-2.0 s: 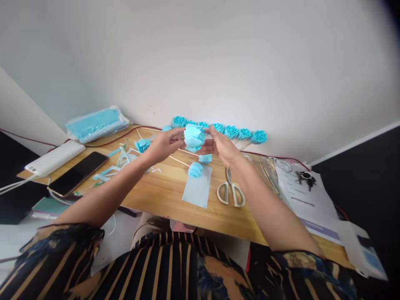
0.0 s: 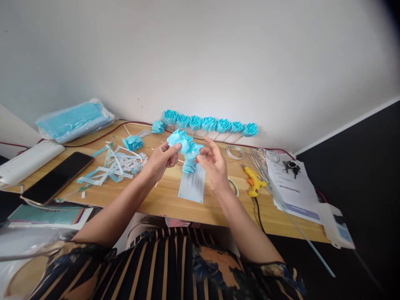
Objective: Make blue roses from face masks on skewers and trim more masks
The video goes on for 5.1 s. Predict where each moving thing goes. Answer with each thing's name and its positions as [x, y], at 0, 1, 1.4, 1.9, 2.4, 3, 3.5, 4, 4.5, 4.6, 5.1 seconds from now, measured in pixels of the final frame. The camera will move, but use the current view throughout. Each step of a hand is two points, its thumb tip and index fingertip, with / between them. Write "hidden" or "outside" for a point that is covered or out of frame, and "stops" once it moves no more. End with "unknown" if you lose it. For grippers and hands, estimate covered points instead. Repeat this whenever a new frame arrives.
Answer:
blue mask rose on skewer: [179, 139] [177, 143] [181, 144] [177, 144] [179, 146] [181, 150] [184, 154] [184, 153] [184, 154] [183, 154] [188, 157]
left hand: [182, 144]/[175, 152] [182, 144]/[178, 151] [185, 154]/[183, 152] [187, 158]/[178, 150] [188, 161]/[180, 153] [189, 165]/[183, 157] [185, 159]/[181, 150] [185, 162]/[184, 152] [187, 163]/[185, 154] [185, 159]/[184, 153] [189, 165]/[188, 154]
right hand: [197, 154]/[203, 136] [198, 153]/[200, 148] [199, 152]/[200, 154] [194, 155]/[193, 157] [203, 161]/[196, 160] [199, 159]/[194, 161] [193, 167]/[189, 168] [189, 160]/[188, 159] [191, 158]/[190, 158] [192, 158]/[189, 154] [192, 163]/[191, 149]

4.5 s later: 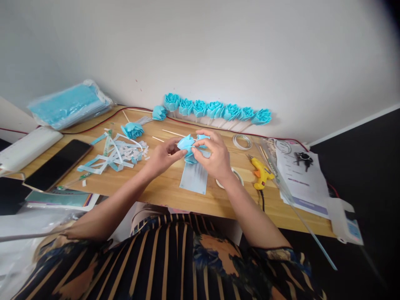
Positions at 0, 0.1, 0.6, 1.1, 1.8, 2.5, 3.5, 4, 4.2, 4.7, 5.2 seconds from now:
blue mask rose on skewer: [187, 144] [186, 143] [191, 147] [196, 156] [195, 170] [186, 176] [144, 109] [151, 122] stops
left hand: [189, 153]/[188, 143] [187, 149]/[187, 143] [191, 155]/[191, 143] [194, 162]/[194, 156] [180, 176]/[185, 159] [174, 176]/[176, 178] [134, 102]/[130, 106] [139, 114]/[139, 117] [141, 116]/[141, 118] [136, 113]/[140, 110] [142, 123]/[134, 120]
right hand: [194, 148]/[193, 149] [195, 149]/[192, 144] [195, 153]/[194, 138] [203, 159]/[200, 143] [199, 197]/[204, 158] [166, 199]/[195, 144] [187, 198]/[181, 185] [185, 197]/[178, 191] stops

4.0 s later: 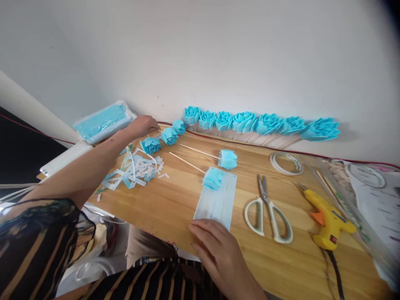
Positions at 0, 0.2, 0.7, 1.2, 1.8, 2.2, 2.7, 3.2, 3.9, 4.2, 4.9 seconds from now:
blue mask rose on skewer: [151, 145] [151, 145] [151, 145] [151, 145] [151, 145] [151, 145] [151, 145] [151, 145] [154, 123] [188, 141] [207, 178]
left hand: [158, 129]/[159, 131] [160, 130]/[161, 132] [156, 128]/[160, 125] [161, 137]/[154, 134] [158, 132]/[151, 128] [161, 134]/[163, 132] [162, 132]/[163, 129] [142, 134]/[151, 132] [146, 121]/[147, 120] [172, 147]/[174, 149] [190, 183]/[188, 186]
right hand: [197, 240]/[187, 229] [197, 241]/[188, 229] [197, 241]/[188, 231] [198, 241]/[189, 231] [196, 245]/[188, 234] [195, 244]/[188, 235] [194, 245]/[187, 236] [195, 244]/[186, 235] [199, 247]/[188, 236] [208, 215]/[247, 179] [188, 193]/[240, 142]

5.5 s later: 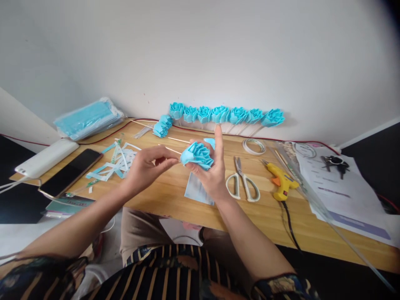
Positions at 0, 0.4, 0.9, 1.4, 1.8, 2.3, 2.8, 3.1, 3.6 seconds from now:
blue mask rose on skewer: [198, 156] [192, 161] [191, 165] [194, 163] [193, 161] [190, 159] [195, 162] [193, 162] [189, 167]
left hand: [179, 160]/[179, 163] [185, 169]/[183, 171] [184, 175]/[183, 179] [186, 173]/[186, 179] [186, 171]/[185, 178] [184, 170]/[184, 174] [189, 174]/[188, 178] [186, 173]/[184, 176] [172, 173]/[174, 172]
right hand: [187, 165]/[221, 125] [184, 176]/[217, 129] [195, 176]/[205, 153] [193, 170]/[200, 147] [196, 167]/[205, 142] [191, 173]/[204, 145] [195, 170]/[200, 147] [200, 170]/[211, 145] [187, 181]/[212, 141]

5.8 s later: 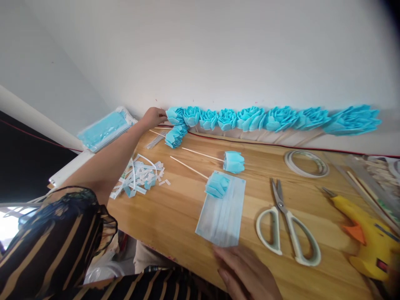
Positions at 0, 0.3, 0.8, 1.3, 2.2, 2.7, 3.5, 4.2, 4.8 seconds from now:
blue mask rose on skewer: [234, 162] [234, 162] [234, 162] [234, 162] [191, 139] [179, 131] [168, 125] stops
left hand: [168, 119]/[169, 120] [166, 120]/[167, 121] [162, 117]/[165, 116] [204, 153]/[208, 151] [176, 139]/[176, 147] unknown

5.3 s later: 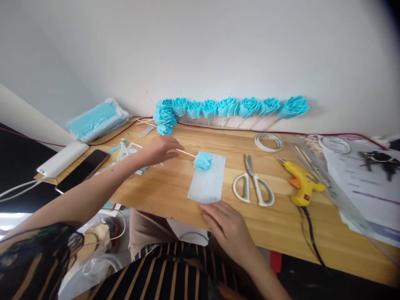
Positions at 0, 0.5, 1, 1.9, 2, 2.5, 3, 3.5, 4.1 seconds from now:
blue mask rose on skewer: [203, 161] [205, 149] [210, 146] [199, 147] [199, 147] [195, 140] [201, 144] [162, 102] [154, 100]
left hand: [178, 151]/[182, 149] [191, 151]/[191, 153] [200, 150]/[200, 152] [185, 146]/[186, 151] [185, 146]/[186, 151] [181, 142]/[182, 145] [186, 144]/[184, 148] [151, 114]/[151, 118] [142, 105]/[144, 107]
right hand: [207, 214]/[199, 208] [220, 206]/[221, 186] [193, 164]/[239, 108] [191, 169]/[219, 126] [191, 166]/[220, 125] [205, 152]/[215, 134] [207, 153]/[214, 134] [215, 166]/[212, 145] [209, 212]/[201, 202]

